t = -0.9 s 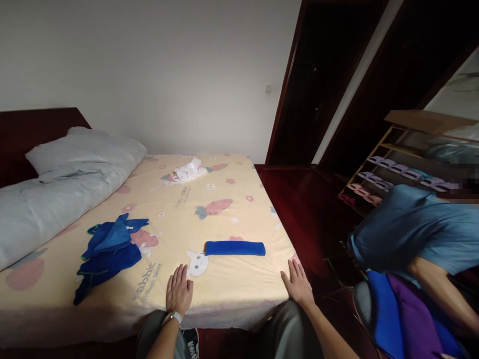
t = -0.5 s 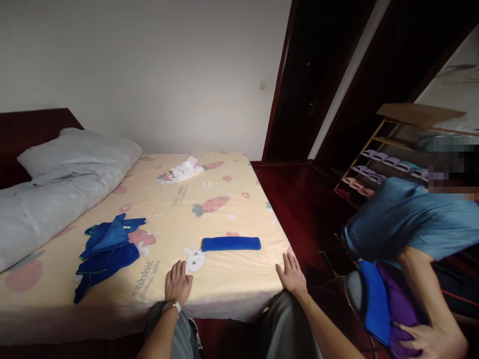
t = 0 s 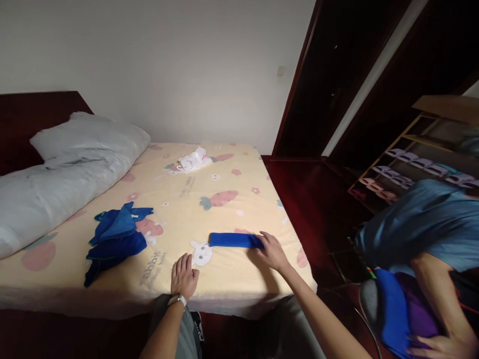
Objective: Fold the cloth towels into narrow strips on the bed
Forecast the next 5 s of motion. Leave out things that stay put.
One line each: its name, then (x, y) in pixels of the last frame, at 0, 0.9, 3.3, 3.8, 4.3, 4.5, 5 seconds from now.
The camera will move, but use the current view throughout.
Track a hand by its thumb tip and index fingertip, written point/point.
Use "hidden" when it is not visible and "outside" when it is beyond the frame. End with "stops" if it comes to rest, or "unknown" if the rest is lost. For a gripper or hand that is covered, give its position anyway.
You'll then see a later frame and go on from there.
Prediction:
dark blue towel folded into a strip: (237, 240) (243, 241) hidden hidden hidden hidden outside
blue towel with a pink spot: (117, 222) (117, 222) (117, 222) (118, 225) (118, 221) (123, 213) (206, 268)
left hand: (192, 270)/(192, 255) (192, 270)/(192, 256) (192, 271)/(194, 256) (122, 243)/(120, 239) (114, 229)/(112, 230) (111, 208)/(109, 209) (233, 273)/(239, 275)
right hand: (259, 250)/(257, 236) (237, 228)/(234, 220) unknown

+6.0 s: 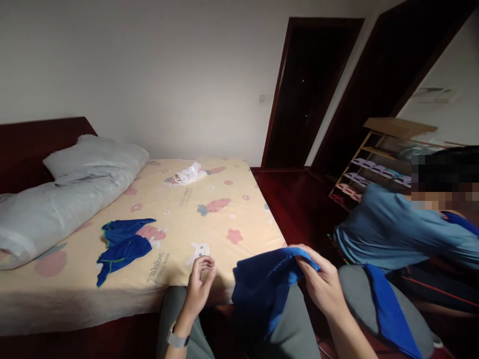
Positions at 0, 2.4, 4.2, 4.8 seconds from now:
blue towel with a pink spot: (266, 284) (245, 260) (224, 243) (226, 241)
left hand: (215, 270)/(212, 260) (158, 238)/(157, 234) (173, 267)/(171, 263) (186, 270)/(176, 264)

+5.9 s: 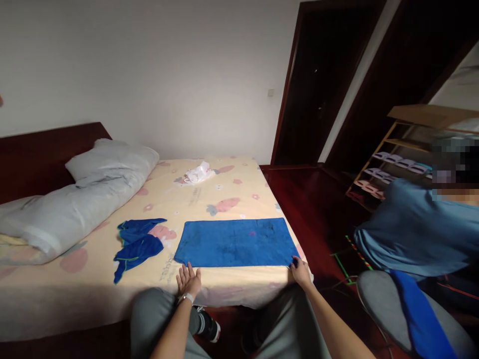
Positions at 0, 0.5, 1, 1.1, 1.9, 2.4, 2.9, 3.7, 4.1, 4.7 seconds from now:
blue towel with a pink spot: (237, 242) (235, 242) (237, 252) (239, 251) (235, 254) (223, 250) (206, 258) (205, 248) (208, 228) (244, 251)
left hand: (198, 271)/(188, 265) (176, 262)/(176, 261) (174, 277)/(175, 275) (174, 278)/(175, 276) (309, 273)/(312, 275) (240, 265)/(239, 262) (174, 281)/(177, 281) (174, 268)/(174, 272) (172, 245)/(172, 242) (208, 222)/(206, 220)
right hand: (293, 263)/(293, 256) (299, 261)/(296, 257) (311, 274)/(308, 273) (313, 276)/(309, 275) (287, 225)/(286, 226) (245, 216)/(244, 217) (190, 227)/(188, 228) (193, 217)/(195, 217) (238, 206)/(239, 204) (281, 224)/(284, 224)

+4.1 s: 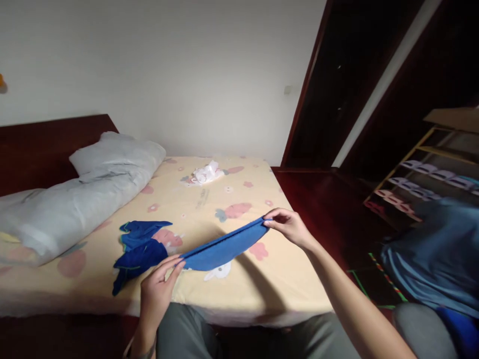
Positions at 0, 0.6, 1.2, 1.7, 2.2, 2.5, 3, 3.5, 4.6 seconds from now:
blue towel with a pink spot: (226, 248) (272, 283) (253, 267) (254, 266) (254, 270) (255, 269) (254, 270) (254, 269) (253, 265)
left hand: (181, 266)/(180, 261) (224, 238)/(221, 235) (224, 287)/(220, 290) (223, 296)/(221, 297) (225, 305)/(222, 302) (224, 306)/(224, 303) (229, 308)/(227, 296) (223, 302)/(223, 298) (223, 286)/(223, 288)
right hand: (266, 225)/(266, 220) (318, 250)/(321, 249) (287, 288)/(288, 295) (295, 301)/(300, 313) (296, 311)/(291, 309) (299, 310)/(291, 306) (291, 311)/(284, 298) (294, 307)/(287, 302) (291, 291)/(286, 292)

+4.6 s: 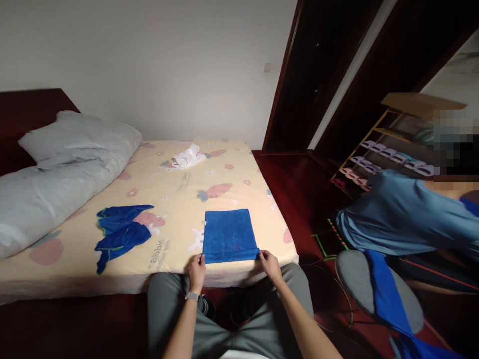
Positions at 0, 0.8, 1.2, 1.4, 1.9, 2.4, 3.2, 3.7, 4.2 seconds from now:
left hand: (203, 255)/(204, 256) (203, 257)/(201, 255) (227, 274)/(230, 258) (225, 273)/(230, 258) (211, 270)/(213, 254) (209, 263)/(213, 255) (208, 270)/(211, 256) (212, 262)/(213, 256) (209, 259)/(215, 256)
right hand: (260, 251)/(257, 253) (258, 250)/(258, 252) (233, 266)/(230, 253) (229, 272)/(227, 256) (255, 265)/(252, 251) (256, 262)/(251, 251) (251, 260)/(252, 257) (255, 257)/(253, 252) (255, 255)/(250, 251)

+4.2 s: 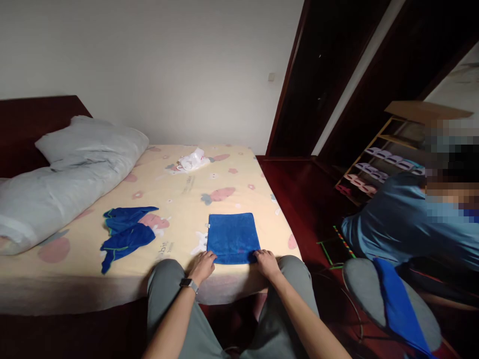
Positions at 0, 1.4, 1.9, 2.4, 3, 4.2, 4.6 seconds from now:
left hand: (212, 262)/(218, 258) (209, 264)/(216, 256) (208, 258)/(208, 260) (207, 255)/(208, 251) (207, 258)/(209, 251) (207, 263)/(209, 256) (206, 261)/(208, 255)

